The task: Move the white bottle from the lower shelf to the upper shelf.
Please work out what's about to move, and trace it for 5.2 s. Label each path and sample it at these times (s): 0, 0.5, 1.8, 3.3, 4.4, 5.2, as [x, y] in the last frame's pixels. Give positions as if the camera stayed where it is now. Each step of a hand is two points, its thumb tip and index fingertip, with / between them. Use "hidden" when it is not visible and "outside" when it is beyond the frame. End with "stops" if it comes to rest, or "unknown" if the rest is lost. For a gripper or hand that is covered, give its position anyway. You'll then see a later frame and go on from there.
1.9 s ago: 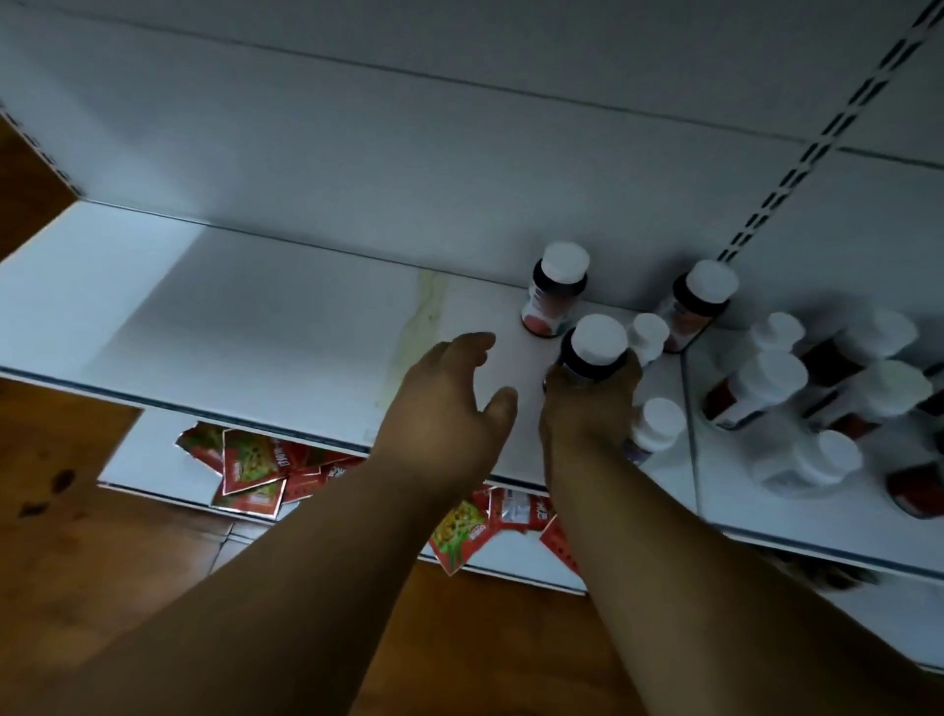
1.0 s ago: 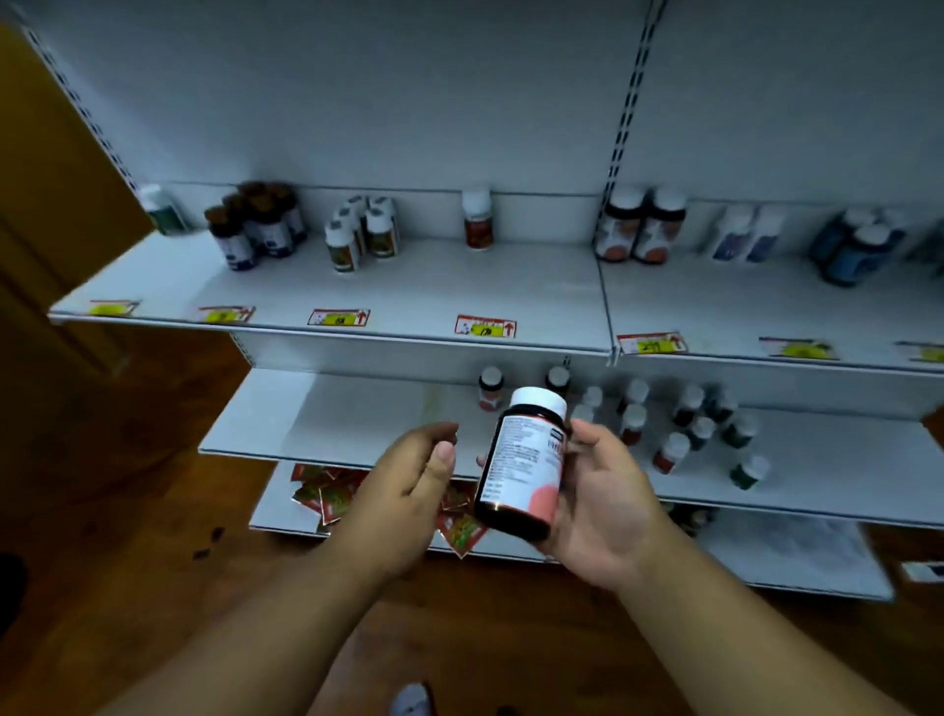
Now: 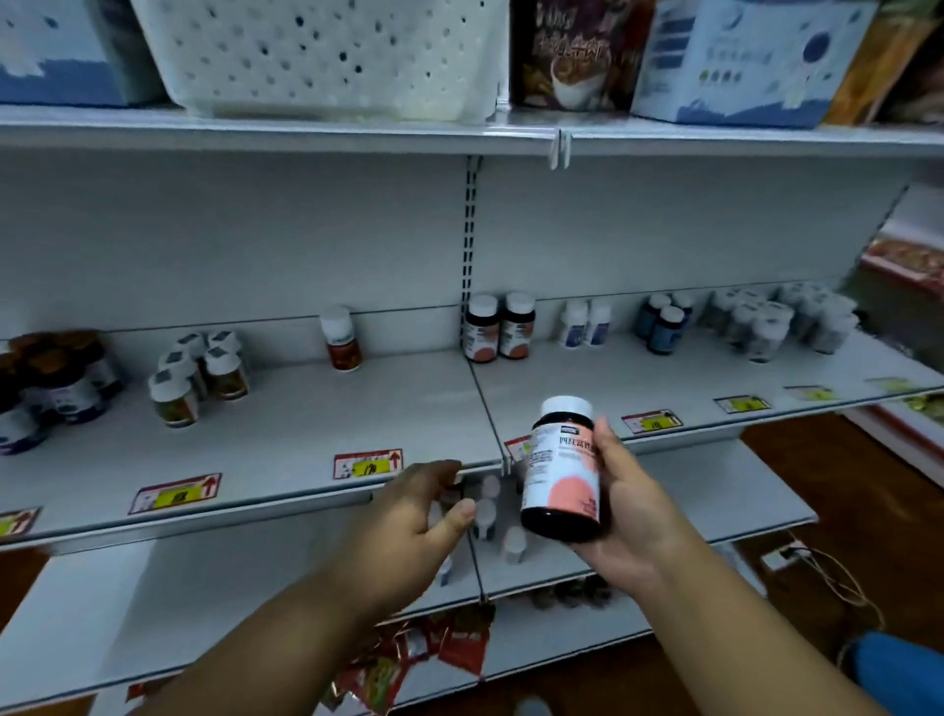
dark bottle with pink label: [563, 469] [516, 351] [489, 347] stops
white bottle with blue label: [444, 568] [444, 568] [444, 568] [526, 585] [675, 345] [585, 336]
left hand: [471, 499]/[462, 454] [504, 398]/[460, 357] [425, 579]/[394, 503] [482, 602]/[482, 546] [644, 394]/[601, 356] [595, 361]/[557, 337]
right hand: [589, 422]/[542, 438] [506, 354]/[511, 328] [445, 546]/[451, 517] [535, 522]/[502, 552] [668, 327]/[672, 326] [589, 328]/[592, 321]

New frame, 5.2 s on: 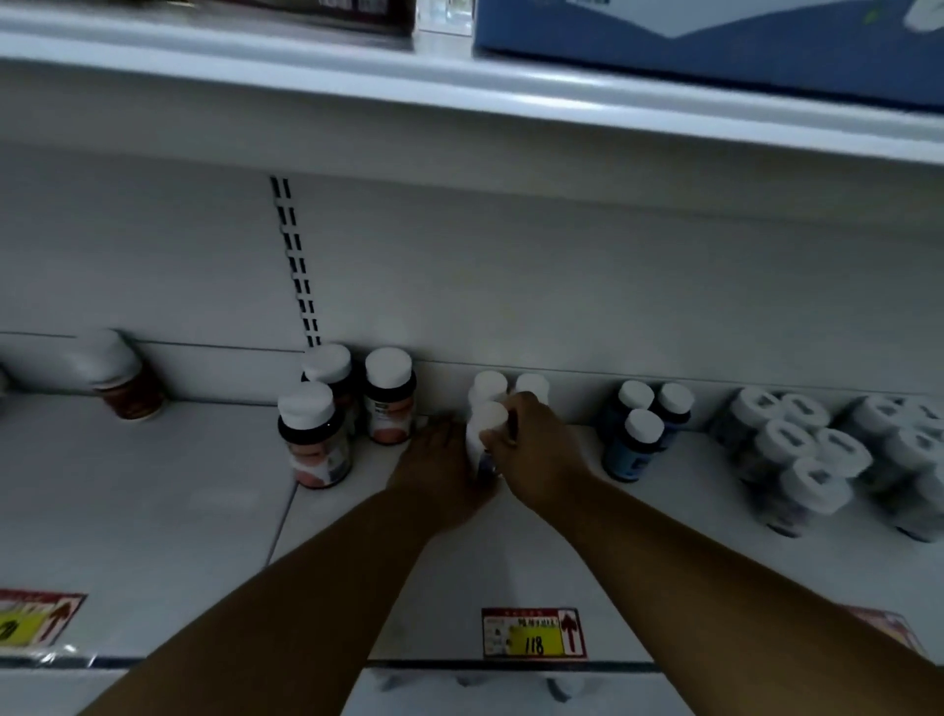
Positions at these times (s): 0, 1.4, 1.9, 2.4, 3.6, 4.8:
dark bottle with pink label: [224, 575] [224, 575] [224, 575] [203, 622] [166, 668] [376, 437]
left hand: [500, 475]/[465, 417] outside [168, 660]/[167, 609] [159, 679]/[149, 625] outside/[168, 621] [321, 498]/[291, 437]
right hand: [485, 431]/[501, 416] outside [196, 634]/[241, 593] [183, 626]/[214, 595] [148, 648]/[202, 576] [360, 459]/[393, 410]

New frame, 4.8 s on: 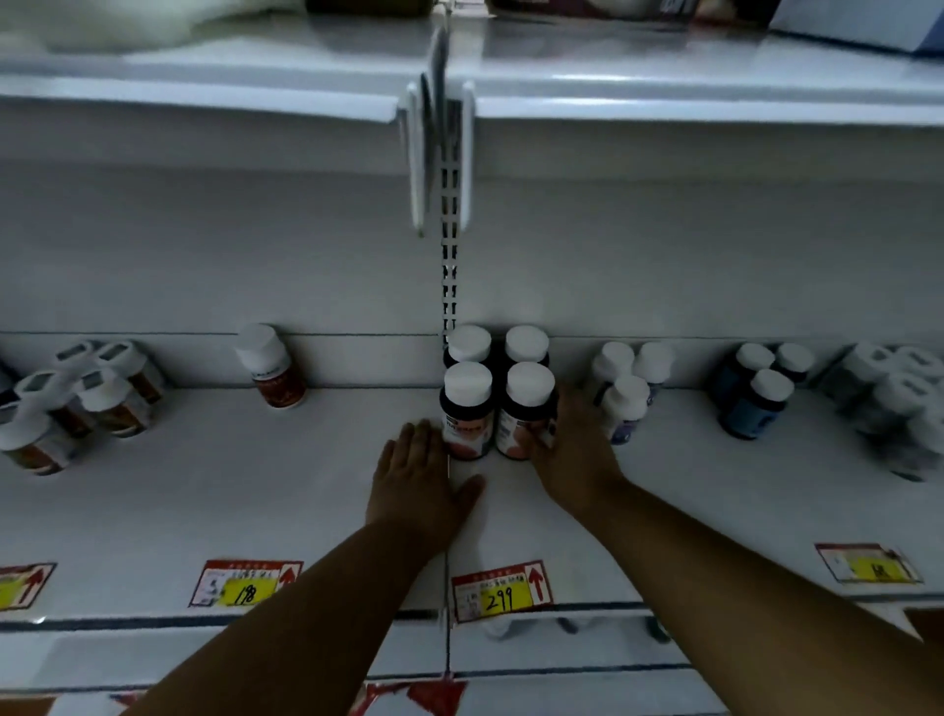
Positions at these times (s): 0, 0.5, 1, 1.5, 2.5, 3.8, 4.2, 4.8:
white bottle with blue label: [402, 565] [402, 565] [402, 565] [402, 565] outside [660, 415] [654, 407] [655, 399]
left hand: [481, 468]/[436, 415] [422, 656]/[409, 566] outside [385, 643]/[374, 602] outside [655, 466]/[594, 413] [649, 469]/[592, 412] outside/[580, 640]
right hand: [516, 431]/[538, 384] [464, 639]/[489, 581] outside [405, 634]/[423, 602] outside [676, 409]/[669, 387] [669, 417]/[677, 376] outside/[659, 637]

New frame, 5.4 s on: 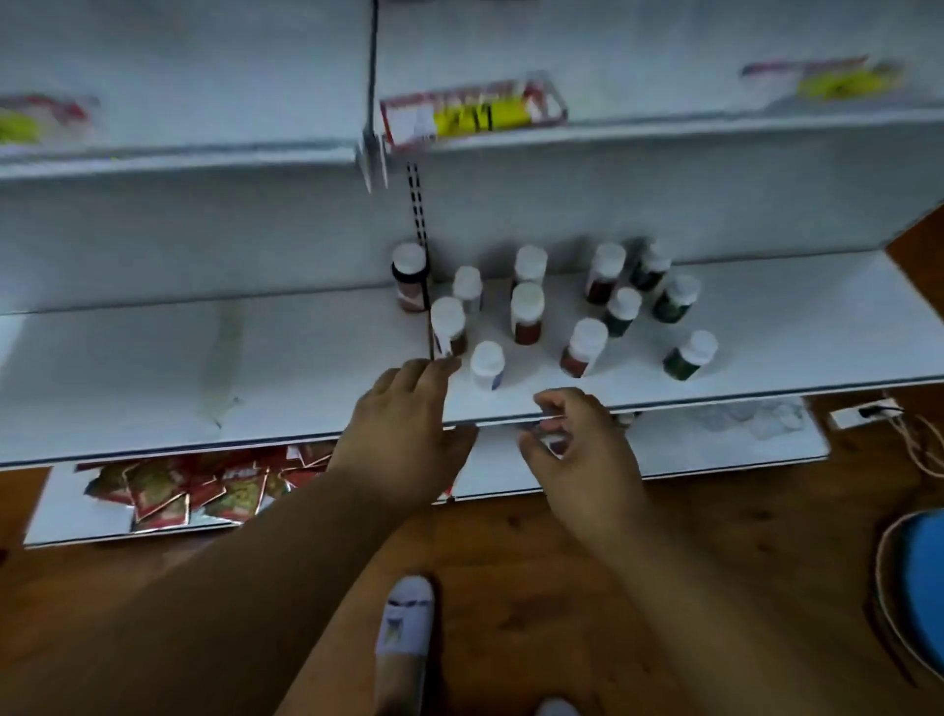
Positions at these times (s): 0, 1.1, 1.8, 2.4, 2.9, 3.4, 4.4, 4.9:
white bottle with blue label: [487, 365] hidden outside outside outside stops
white bottle with red label: [448, 326] [448, 326] [448, 326] [448, 326] [448, 326] [448, 326] [454, 336] [486, 410]

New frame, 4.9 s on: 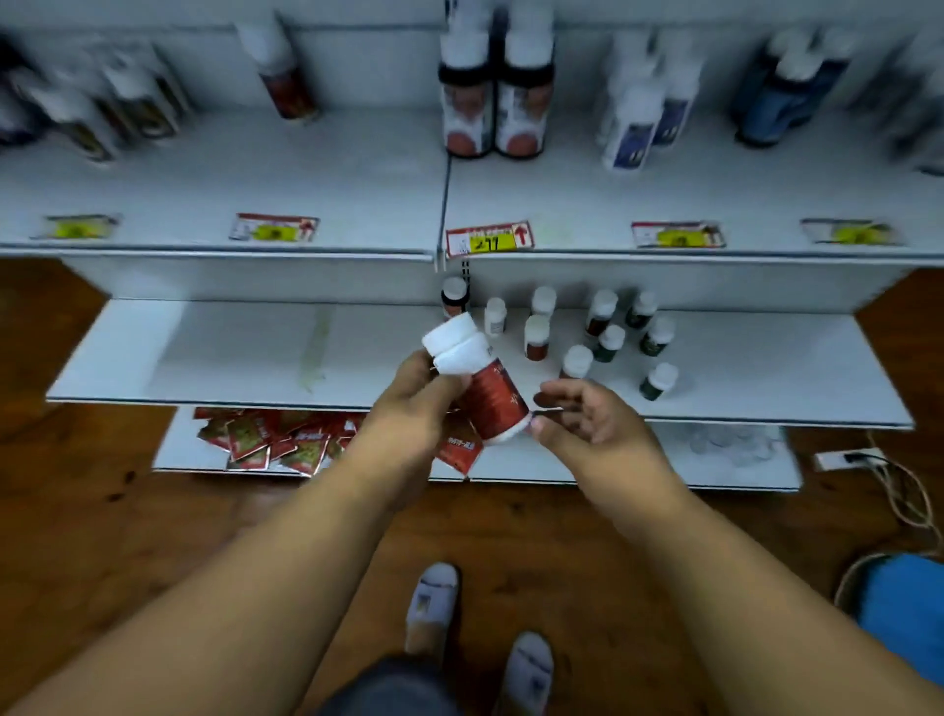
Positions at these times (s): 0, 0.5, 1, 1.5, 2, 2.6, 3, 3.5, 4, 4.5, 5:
white bottle with red label: [476, 379] [505, 225] [263, 185] [213, 109] [304, 96] [320, 75] [314, 84] stops
dark bottle with pink label: [454, 297] [454, 297] [454, 297] [454, 297] [454, 297] [454, 297] [454, 297] [454, 297] [454, 297] [454, 297] [431, 334]
left hand: [464, 375]/[463, 349] [508, 104]/[539, 164] [219, 81]/[269, 125] [197, 58]/[187, 52] [290, 82]/[273, 54] [299, 62]/[294, 24] [259, 103]/[255, 64] [244, 308]/[259, 266] [399, 366]/[401, 338] [415, 348]/[413, 326] [400, 348]/[403, 329]
right hand: [528, 420]/[533, 385] [616, 261]/[617, 227] [363, 207]/[366, 169] [251, 135]/[278, 103] [302, 148]/[345, 99] [311, 141]/[349, 97] [304, 152]/[361, 115] [278, 303]/[308, 271] [426, 382]/[446, 358] [435, 329]/[471, 312] [430, 339]/[430, 333]

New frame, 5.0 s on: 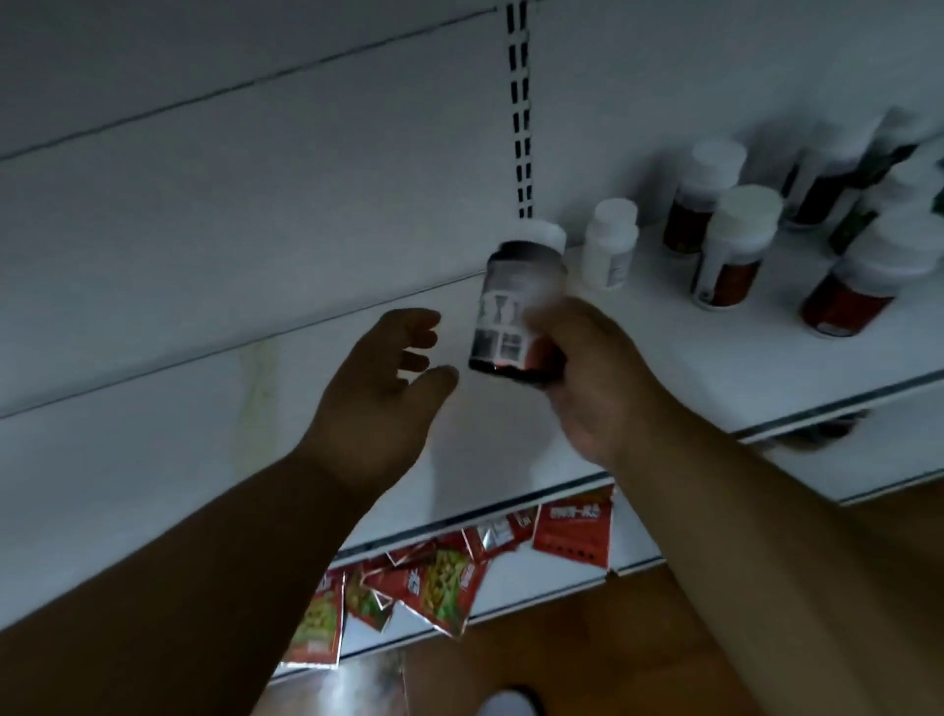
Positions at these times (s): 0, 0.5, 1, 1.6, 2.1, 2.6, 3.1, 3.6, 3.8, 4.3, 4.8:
white bottle with blue label: [609, 244] [609, 244] [609, 244] [609, 244] [609, 244] [609, 244] [609, 244] [609, 244] [625, 241] outside hidden

